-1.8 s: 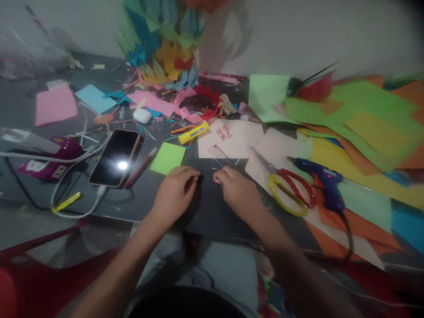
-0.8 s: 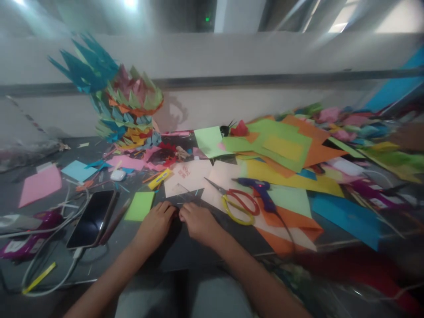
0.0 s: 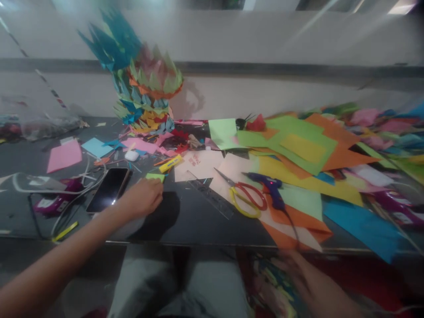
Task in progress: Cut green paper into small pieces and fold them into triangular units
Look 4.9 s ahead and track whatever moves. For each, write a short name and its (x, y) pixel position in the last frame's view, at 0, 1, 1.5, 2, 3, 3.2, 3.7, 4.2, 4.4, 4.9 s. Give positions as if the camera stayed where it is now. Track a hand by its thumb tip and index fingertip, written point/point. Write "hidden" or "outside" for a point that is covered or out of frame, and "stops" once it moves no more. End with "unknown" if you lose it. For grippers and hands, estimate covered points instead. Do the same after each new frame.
small green paper sheet: (155, 178) (155, 178) (155, 178) (153, 184) (170, 201) (171, 197) (182, 208) (180, 214) stops
left hand: (162, 193)/(160, 197) (179, 197)/(178, 199) (86, 209)/(90, 201) (154, 197)/(162, 176) (174, 208)/(177, 189) (177, 208)/(171, 182) (173, 205)/(176, 201) (166, 205)/(174, 206) (167, 206)/(175, 207) (166, 211)/(174, 211)
right hand: (282, 260)/(273, 257) (236, 251)/(228, 253) unknown

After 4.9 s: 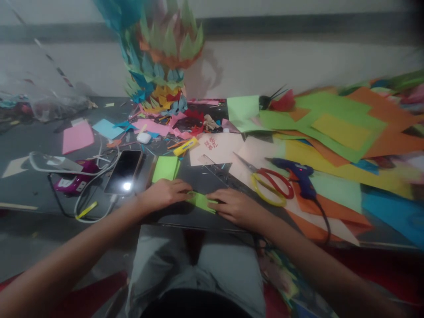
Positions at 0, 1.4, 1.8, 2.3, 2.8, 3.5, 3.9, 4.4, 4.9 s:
small green paper sheet: (202, 202) (201, 202) (204, 204) (201, 200) (209, 204) (203, 214) (206, 216) stops
left hand: (184, 196)/(193, 197) (182, 199)/(192, 193) (190, 204)/(193, 194) (195, 197)/(193, 201) (196, 189)/(196, 195) (194, 200)/(196, 200) (197, 210)/(201, 205) (199, 214)/(201, 208) (199, 213)/(200, 208)
right hand: (216, 209)/(204, 208) (216, 218)/(209, 210) (223, 218)/(217, 212) (200, 203)/(202, 199) (213, 190)/(211, 192) (210, 207)/(204, 203) (211, 210)/(203, 205) stops

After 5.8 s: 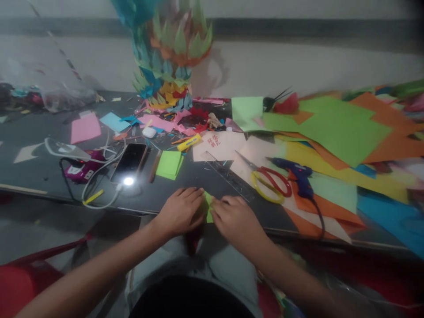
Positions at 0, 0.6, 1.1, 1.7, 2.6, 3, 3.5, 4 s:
small green paper sheet: (209, 208) (206, 209) (206, 199) (210, 204) (210, 197) (211, 196) (214, 198) (215, 199)
left hand: (202, 212)/(206, 196) (197, 221)/(201, 202) (207, 222)/(201, 202) (198, 195)/(206, 187) (204, 184)/(201, 190) (202, 188)/(202, 189) (204, 193)/(207, 192) (205, 195)/(208, 192)
right hand: (213, 210)/(210, 207) (207, 196)/(200, 190) (210, 216)/(208, 206) (216, 200)/(216, 189) (216, 187)/(215, 187) (216, 188)/(211, 187) stops

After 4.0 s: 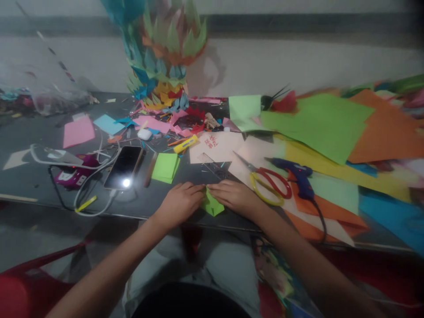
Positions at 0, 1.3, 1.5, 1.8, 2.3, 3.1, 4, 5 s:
small green paper sheet: (213, 203) (212, 204) (211, 204) (212, 205) (212, 204) (211, 204) (210, 205) (205, 211)
left hand: (202, 200)/(206, 196) (203, 199)/(207, 194) (202, 201)/(206, 195) (201, 199)/(205, 195) (200, 205)/(209, 195) (202, 222)/(204, 204) (196, 194)/(204, 195) (192, 201)/(199, 202)
right hand: (215, 195)/(208, 193) (212, 195)/(209, 195) (213, 194)/(208, 195) (211, 195)/(208, 196) (220, 206)/(219, 205) (211, 192)/(206, 188) (215, 201)/(212, 193) (208, 205)/(202, 203)

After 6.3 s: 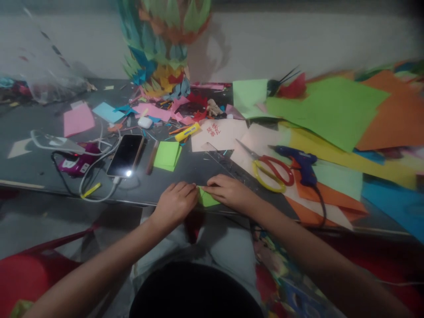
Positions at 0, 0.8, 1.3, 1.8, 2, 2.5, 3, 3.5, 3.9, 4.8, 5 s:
small green paper sheet: (207, 198) (208, 198) (212, 197) (214, 197) (212, 198) (210, 197) (215, 187) stops
left hand: (196, 195)/(198, 191) (196, 192)/(198, 186) (199, 192)/(201, 194) (202, 196)/(207, 192) (199, 195)/(206, 192) (194, 196)/(205, 190) (205, 195)/(208, 193) (210, 194)/(212, 192) (212, 198)/(212, 196) (210, 210)/(212, 208) (211, 215)/(216, 206)
right hand: (209, 192)/(202, 189) (208, 192)/(202, 191) (217, 190)/(210, 189) (221, 191)/(213, 190) (220, 192)/(213, 191) (222, 194)/(219, 196) (217, 206)/(215, 191) (223, 197)/(220, 200) (222, 195)/(219, 197) (217, 190)/(219, 191) (217, 189)/(219, 192)

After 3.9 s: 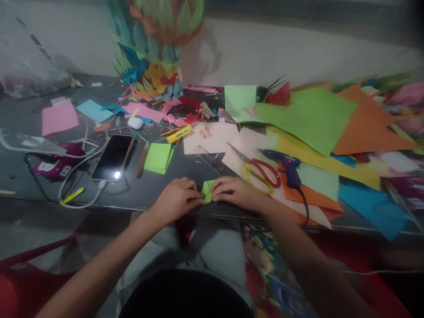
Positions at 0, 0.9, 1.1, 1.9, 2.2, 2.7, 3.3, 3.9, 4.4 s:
left hand: (203, 202)/(203, 199) (201, 214)/(203, 212) (202, 219)/(207, 209) (206, 223)/(208, 209) (207, 219)/(210, 207) (206, 219)/(209, 207) (209, 219)/(211, 197) (206, 222)/(212, 200) (205, 221)/(209, 199)
right hand: (213, 199)/(210, 201) (208, 193)/(210, 194) (208, 193)/(210, 195) (207, 193)/(209, 195) (212, 193)/(215, 194) (212, 192)/(218, 193) (213, 190)/(220, 189) (218, 190)/(218, 189) (213, 194)/(213, 189)

